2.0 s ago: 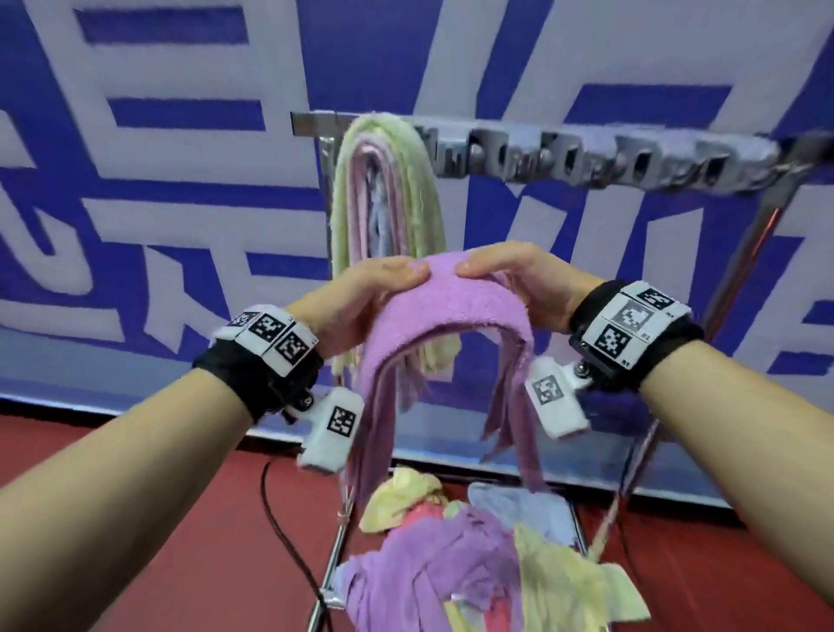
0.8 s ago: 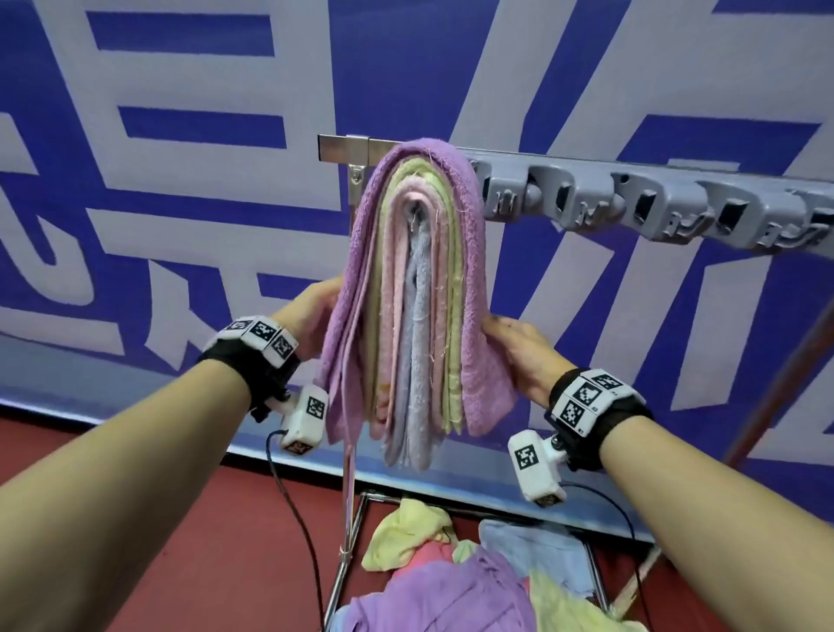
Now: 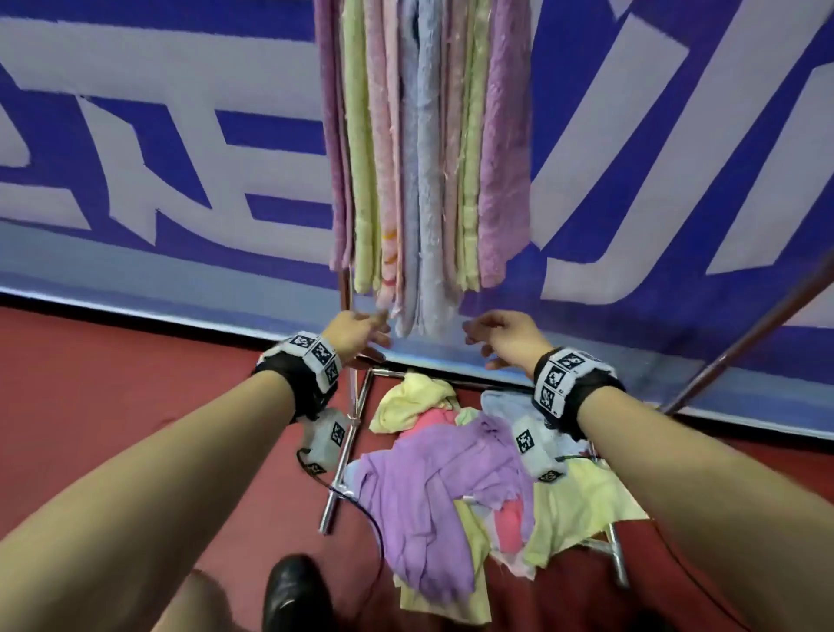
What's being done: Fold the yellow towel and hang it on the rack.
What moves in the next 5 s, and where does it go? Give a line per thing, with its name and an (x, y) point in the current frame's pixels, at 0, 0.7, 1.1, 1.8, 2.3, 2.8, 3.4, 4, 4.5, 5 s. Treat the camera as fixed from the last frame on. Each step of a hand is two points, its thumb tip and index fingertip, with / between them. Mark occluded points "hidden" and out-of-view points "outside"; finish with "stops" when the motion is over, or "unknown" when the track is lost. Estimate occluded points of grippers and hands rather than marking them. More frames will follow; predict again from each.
yellow towel: (580, 506) (580, 506) (559, 467) outside (601, 585) (620, 626) (640, 626) (620, 616) (603, 621) (589, 583)
left hand: (386, 310)/(389, 329) (440, 454)/(440, 453) (491, 452)/(479, 442) (516, 426)/(515, 455) (504, 378)/(490, 397) (532, 438)/(523, 444) (496, 452)/(489, 437) (514, 474)/(517, 440) (501, 427)/(489, 440) (505, 416)/(492, 397)
right hand: (468, 327)/(468, 331) (522, 459)/(555, 449) (541, 436)/(538, 442) (504, 472)/(522, 436) (529, 399)/(561, 428) (532, 389)/(581, 431) (578, 368)/(613, 416) (558, 382)/(593, 421) (538, 400)/(535, 416) (587, 362)/(613, 395)

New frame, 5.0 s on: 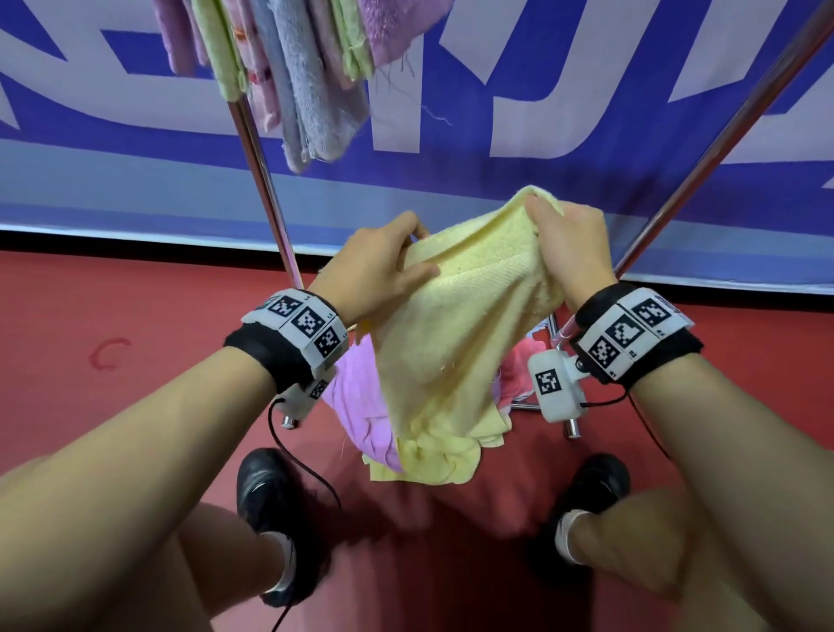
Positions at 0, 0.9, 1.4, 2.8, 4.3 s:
yellow towel: (456, 326) (446, 365) (428, 352) (458, 344) (457, 344)
left hand: (436, 265)/(422, 248) (416, 231)/(437, 262) (444, 268)/(443, 279) (408, 278)/(433, 267) (431, 283)/(415, 286)
right hand: (526, 198)/(552, 228) (454, 287)/(454, 296) (445, 272)/(456, 247) (466, 261)/(503, 260) (492, 264)/(501, 250)

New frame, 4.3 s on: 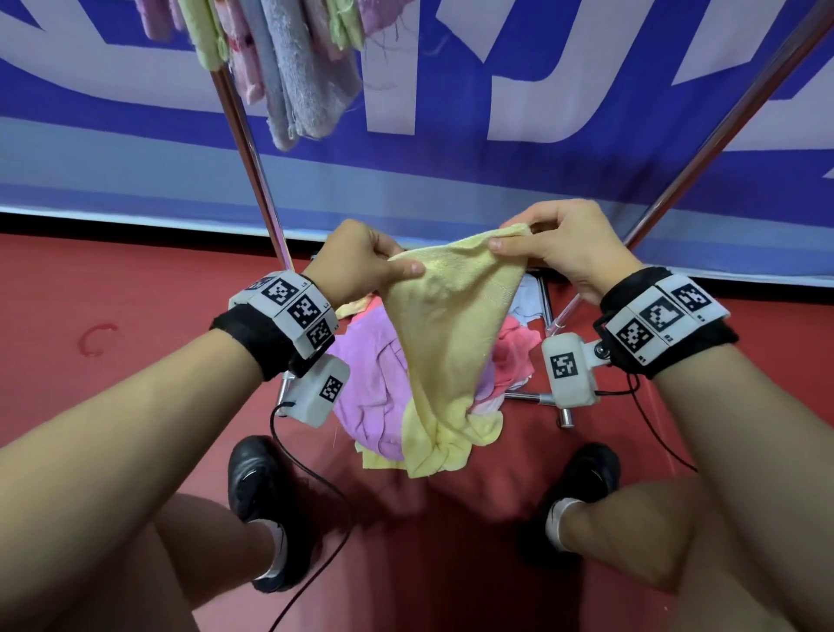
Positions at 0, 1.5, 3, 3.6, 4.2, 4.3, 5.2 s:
yellow towel: (450, 332) (436, 354) (461, 279) (480, 285) (498, 278) (482, 282) (460, 300)
left hand: (424, 270)/(408, 272) (436, 227)/(436, 239) (436, 168)/(419, 184) (470, 255)/(458, 255) (485, 258)/(476, 264) (478, 230)/(469, 238) (445, 224)/(451, 244)
right hand: (487, 250)/(497, 236) (429, 259)/(431, 244) (456, 228)/(455, 224) (500, 187)/(500, 194) (539, 163)/(510, 197) (528, 176)/(463, 216) (488, 206)/(442, 227)

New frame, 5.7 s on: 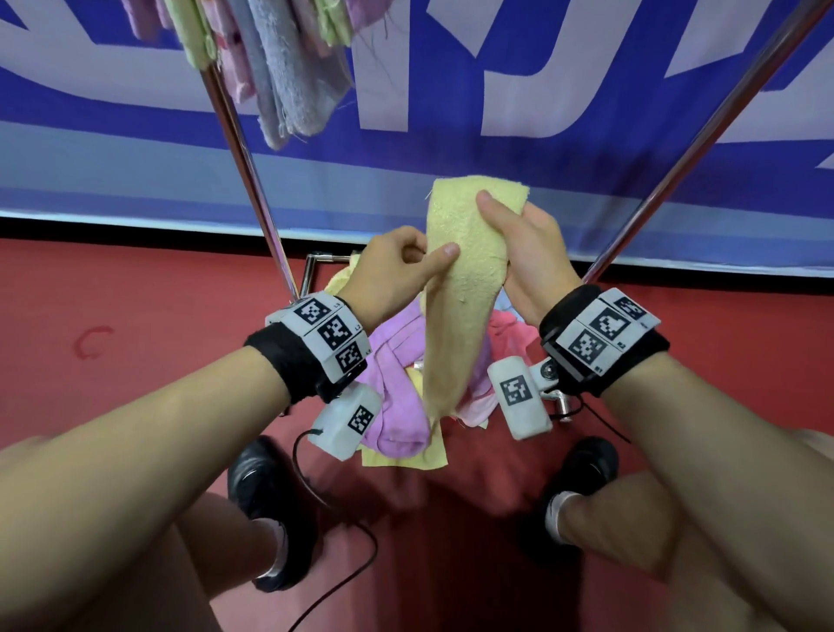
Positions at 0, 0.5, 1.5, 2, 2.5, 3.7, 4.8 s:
yellow towel: (463, 280) (483, 267) (463, 330) (449, 309) outside outside outside
left hand: (463, 246)/(434, 263) (451, 225)/(451, 249) (439, 238)/(456, 243) (460, 217)/(482, 252) outside/(468, 41) unknown
right hand: (479, 202)/(466, 203) (503, 185)/(492, 188) (476, 223)/(431, 250) (437, 270)/(432, 272) outside unknown

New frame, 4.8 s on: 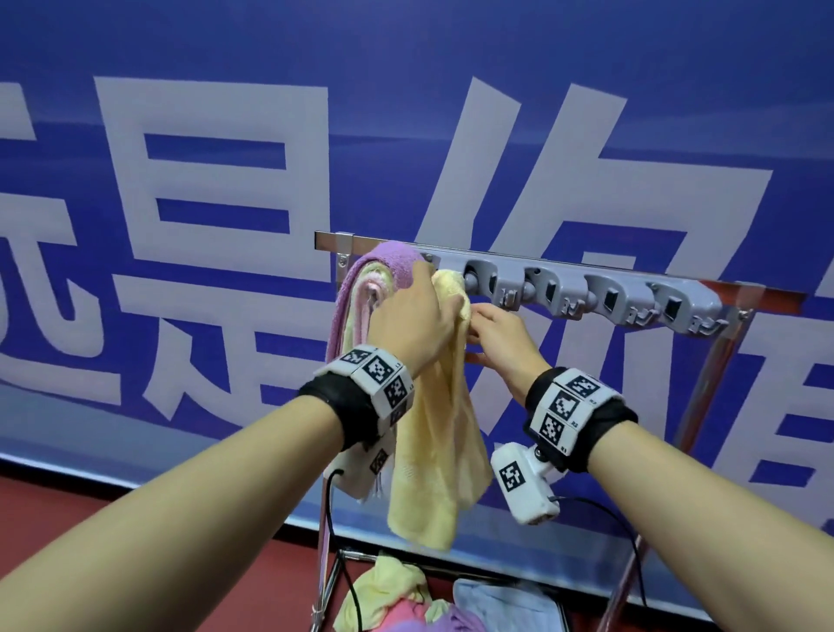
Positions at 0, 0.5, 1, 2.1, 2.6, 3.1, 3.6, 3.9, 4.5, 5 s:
yellow towel: (437, 404) (444, 399) (427, 411) (437, 397) (453, 394) (442, 399) (427, 421) (435, 410) (449, 403) (457, 401)
left hand: (455, 290)/(433, 275) (464, 356)/(448, 292) (385, 362)/(410, 333) (420, 335)/(411, 332) (433, 303)/(436, 282) (438, 321)/(435, 290) (428, 290)/(434, 283) (439, 285)/(452, 282) (435, 362)/(431, 335) (433, 372)/(434, 356)
right hand: (465, 310)/(448, 319) (435, 313)/(450, 312) (449, 333)/(464, 326) (453, 338)/(458, 337) (473, 322)/(460, 316) (472, 308)/(474, 320) (442, 321)/(460, 294) (467, 297)/(467, 300) (448, 349)/(456, 340) (491, 392)/(479, 390)

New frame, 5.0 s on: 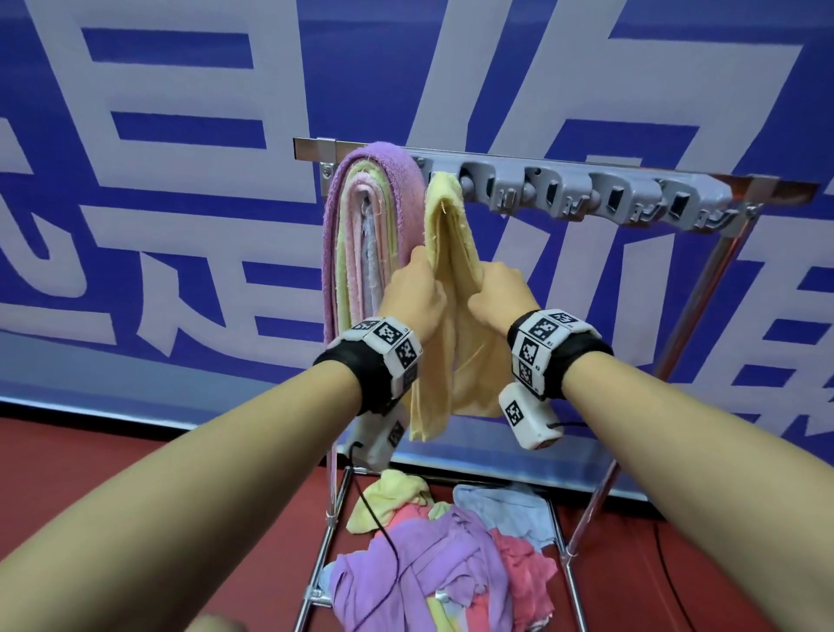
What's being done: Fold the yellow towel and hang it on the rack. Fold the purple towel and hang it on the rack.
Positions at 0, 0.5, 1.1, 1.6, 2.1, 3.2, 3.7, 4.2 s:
yellow towel: (453, 313) (445, 295) (433, 291) (435, 375) stops
purple towel: (459, 550) (459, 550) (459, 550) (459, 550) (485, 522) (517, 631) (492, 557) (492, 543)
left hand: (429, 281)/(429, 266) (434, 327)/(436, 303) (415, 376)/(413, 365) (441, 520)/(432, 502) (475, 540)/(470, 521) (460, 517)/(433, 516) (467, 483)/(460, 496) (465, 456)/(467, 471)
right hand: (488, 301)/(476, 298) (480, 339)/(461, 324) (449, 378)/(444, 361) (464, 535)/(475, 510) (486, 586)/(499, 590) (516, 486)/(524, 502) (464, 487)/(476, 475) (468, 480)/(484, 496)

